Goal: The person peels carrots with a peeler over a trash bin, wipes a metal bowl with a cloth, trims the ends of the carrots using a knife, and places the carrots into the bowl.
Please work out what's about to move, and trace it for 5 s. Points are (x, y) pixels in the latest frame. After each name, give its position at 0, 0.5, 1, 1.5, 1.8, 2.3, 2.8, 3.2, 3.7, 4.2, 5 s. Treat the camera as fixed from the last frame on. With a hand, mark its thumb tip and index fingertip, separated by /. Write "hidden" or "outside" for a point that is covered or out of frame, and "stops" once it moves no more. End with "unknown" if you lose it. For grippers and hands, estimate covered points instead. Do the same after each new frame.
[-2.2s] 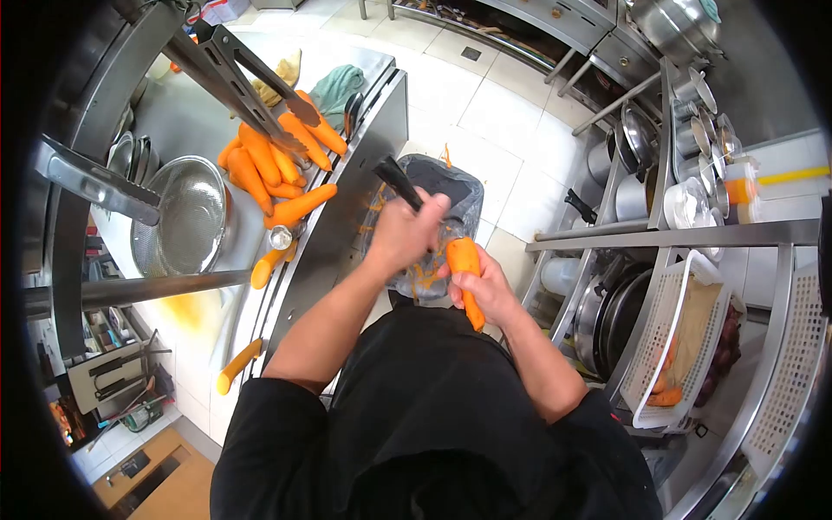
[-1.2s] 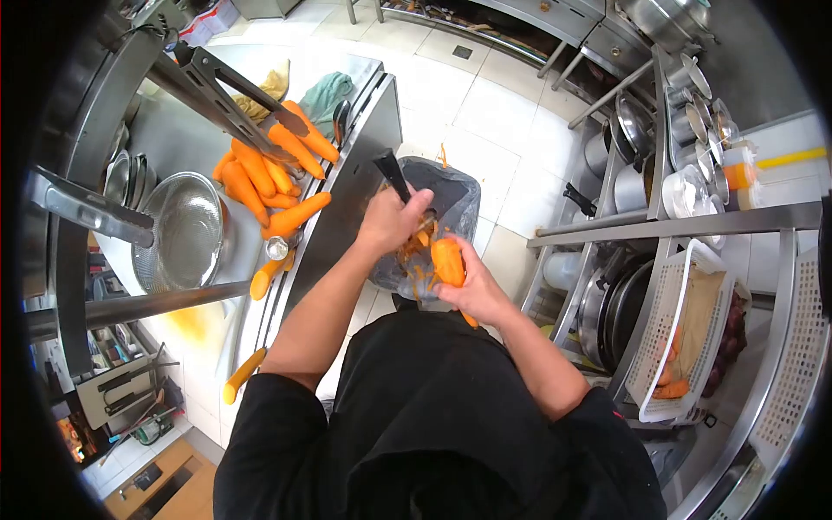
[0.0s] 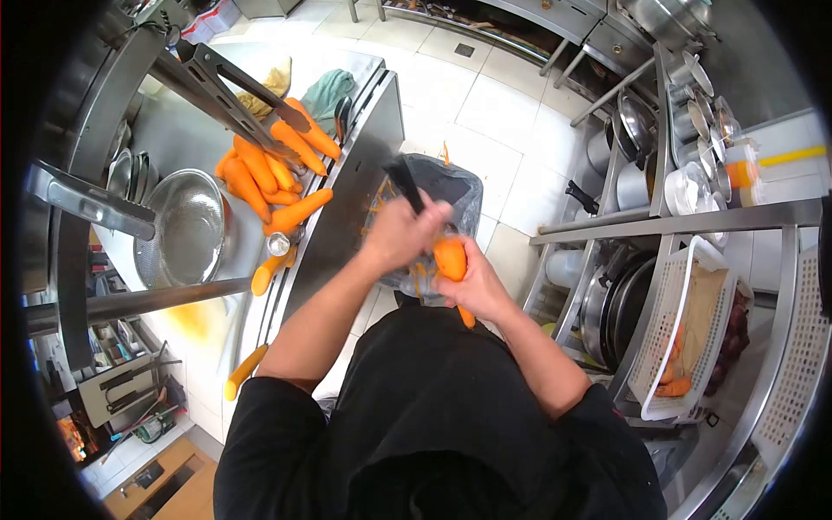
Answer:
black-handled peeler: (411, 194) (413, 189) (381, 199) (375, 208) (411, 209) (390, 190) (381, 176) (400, 193) (406, 200) (428, 232) (363, 178)
tapered carrot: (454, 272) (451, 263) (463, 247) (440, 268) (456, 273) (459, 260) (454, 259) (454, 268) (454, 277) (457, 261) (448, 270)
left hand: (445, 206)/(434, 227) (439, 199)/(421, 212) (410, 201)/(403, 221) (406, 204)/(406, 229) (442, 216)/(432, 235) (423, 189)/(413, 205) (411, 173)/(402, 189) (429, 191)/(421, 211) (437, 203)/(426, 220) (459, 244)/(451, 256) (396, 180)/(392, 207)
right hand: (438, 283)/(446, 243) (447, 281)/(454, 249) (451, 258)/(463, 231) (455, 264)/(440, 267) (465, 258)/(442, 269) (474, 259)/(452, 265) (472, 257)/(448, 269) (472, 266)/(443, 266) (469, 272)/(444, 266) (469, 251)/(445, 258) (461, 263)/(436, 260)

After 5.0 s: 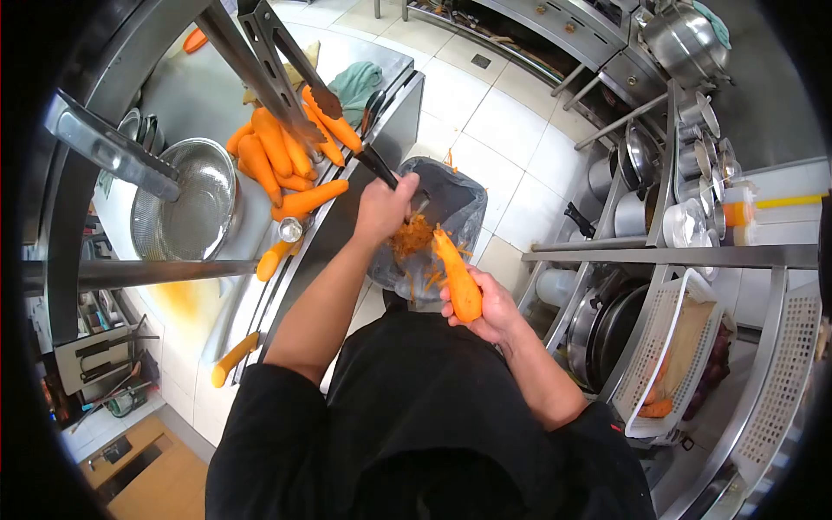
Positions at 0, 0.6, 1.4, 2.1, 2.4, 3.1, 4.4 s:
black-handled peeler: (385, 174) (382, 222) (393, 230) (411, 235) (395, 213) (395, 206) (725, 2)
tapered carrot: (458, 276) (440, 266) (445, 250) (453, 246) (429, 233) (425, 249) (500, 245)
left hand: (419, 181)/(409, 207) (403, 230)/(398, 242) (410, 254)/(409, 250) (426, 251)/(416, 254) (412, 225)/(418, 228) (413, 225)/(416, 223) (699, 64)/(634, 0)
right hand: (472, 271)/(446, 265) (437, 266)/(431, 263) (449, 234)/(441, 226) (450, 224)/(437, 230) (436, 210)/(435, 209) (422, 264)/(429, 255) (488, 244)/(492, 224)

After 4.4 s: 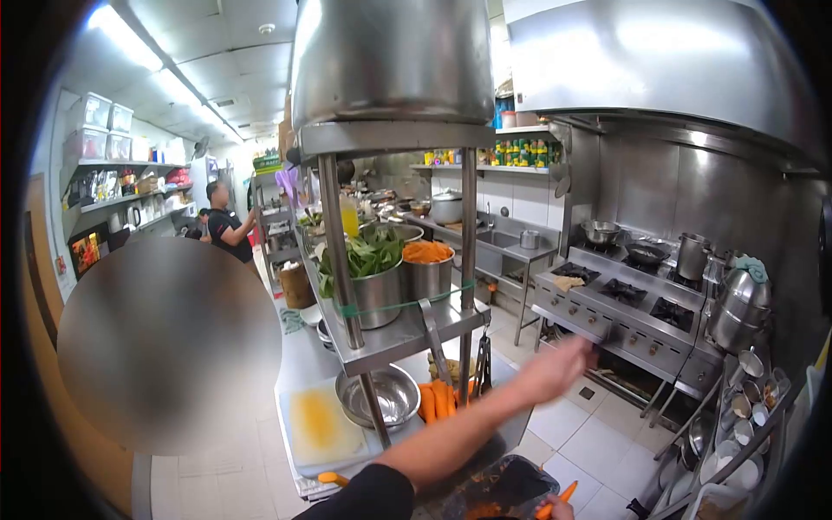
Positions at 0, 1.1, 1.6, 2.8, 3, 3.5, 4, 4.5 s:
tapered carrot: (556, 502) (530, 444) (430, 479) outside outside outside outside hidden
left hand: (582, 366)/(580, 355) (448, 474)/(458, 451) (438, 480)/(438, 480) outside outside outside outside unknown
right hand: (547, 497)/(554, 490) (519, 452)/(523, 440) (461, 478)/(467, 469) unknown

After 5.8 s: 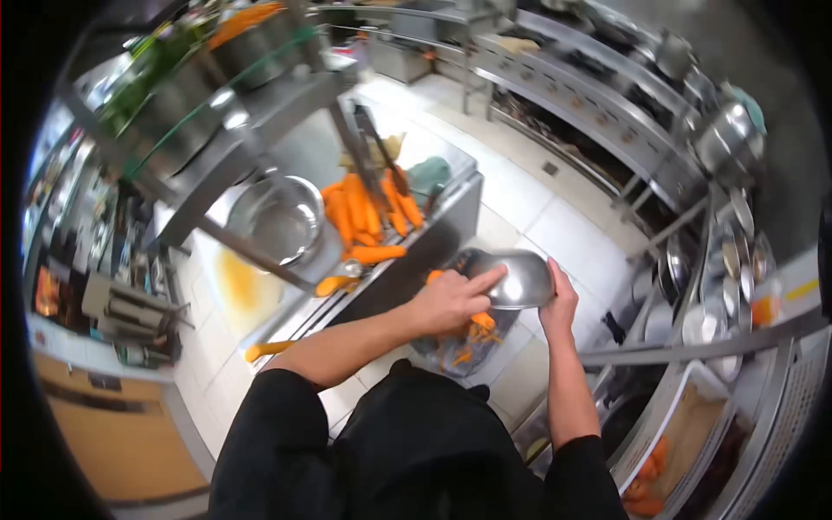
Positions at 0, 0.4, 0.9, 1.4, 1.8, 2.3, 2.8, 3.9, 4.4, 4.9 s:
tapered carrot: (462, 302) (425, 314) (371, 342) (383, 350) (452, 354) (528, 461) outside (406, 487) (419, 460) (425, 473)
small steel bowl: (511, 279) (468, 276) (417, 316) (436, 335) (511, 367) (631, 499) outside (459, 518) (469, 497) (479, 508)
left hand: (473, 313)/(469, 309) (426, 317)/(420, 307) (382, 333)/(380, 328) (393, 338)/(397, 327) (470, 351)/(476, 340) (563, 465)/(563, 448) outside (420, 494)/(426, 487) (435, 473)/(439, 468) (440, 481)/(450, 477)
right hand: (549, 279)/(554, 258) (508, 271)/(506, 249) (488, 261)/(497, 244) (481, 303)/(501, 280) unknown

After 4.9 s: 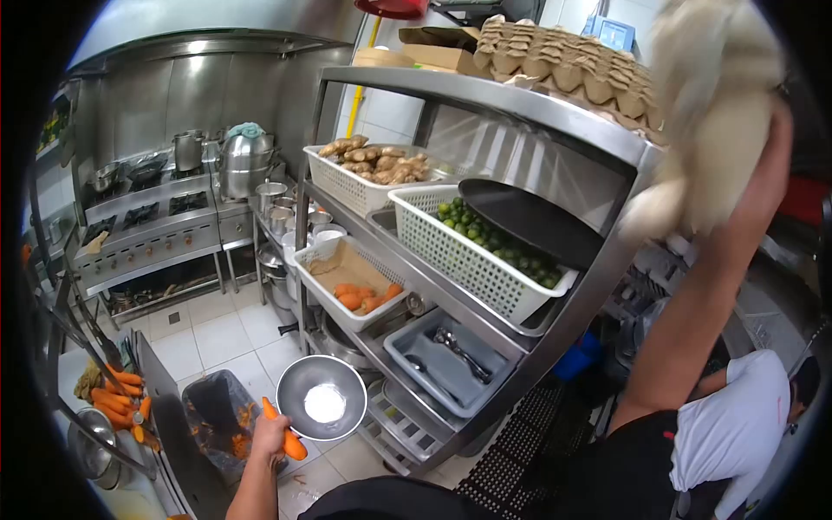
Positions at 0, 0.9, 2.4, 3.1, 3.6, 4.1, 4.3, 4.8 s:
tapered carrot: (283, 430) (208, 402) (185, 419) (186, 409) (191, 435) (180, 469) (138, 508) hidden
thick carrot: (126, 378) (126, 378) (105, 334) (168, 380) (190, 432) (177, 465) (144, 513) hidden
long carrot: (144, 409) (144, 409) (144, 409) (144, 409) (140, 414) (138, 421) (138, 417) (169, 427)
small steel bowl: (321, 398) (249, 391) (182, 419) (181, 407) (189, 432) (183, 473) (143, 515) hidden
left hand: (289, 419)/(288, 413) (203, 375)/(193, 382) (197, 441)/(200, 437) (195, 429)/(191, 428) (209, 453)/(204, 451) (206, 505)/(199, 509) unknown
right hand: (691, 124)/(721, 86) (269, 375)/(264, 375) (100, 334)/(102, 333) (162, 364)/(160, 363) (143, 393)/(142, 391) (149, 419)/(132, 414) (147, 417)/(131, 410) (170, 424)/(167, 432)

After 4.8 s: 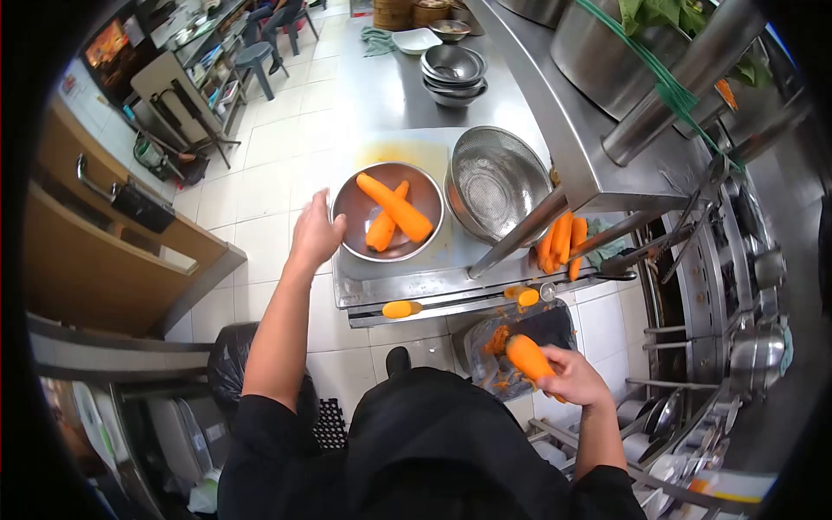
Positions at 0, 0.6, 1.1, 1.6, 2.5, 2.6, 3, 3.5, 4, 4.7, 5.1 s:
thick carrot: (395, 208) (391, 200) (492, 312) (544, 378) (547, 400) (547, 400) (560, 408) (559, 404) (561, 414) (557, 402) (556, 403)
long carrot: (534, 365) (439, 232) (436, 243) stops
long yellow-handled knife: (411, 308) (411, 308) (428, 322) (457, 343) (559, 416) (556, 417) (547, 371) (569, 421) (545, 362) (571, 407) (512, 377)
left hand: (344, 218)/(339, 200) (368, 206)/(376, 187) (411, 332)/(414, 315) (395, 376)/(409, 344) (518, 409)/(521, 391) (516, 406)/(519, 389) (530, 391)/(512, 373) (539, 416)/(532, 393) (516, 382)/(504, 364) (538, 402)/(535, 386) (491, 387)/(475, 379)
right hand: (537, 380)/(527, 357) (426, 245)/(457, 219) (471, 305)/(480, 286) (535, 377)/(549, 363) (531, 406)/(539, 398) (532, 406)/(540, 399) (549, 409)/(556, 402) (544, 406)/(553, 399) (554, 411)/(563, 405) (577, 405)/(567, 398) (576, 404)/(566, 399)

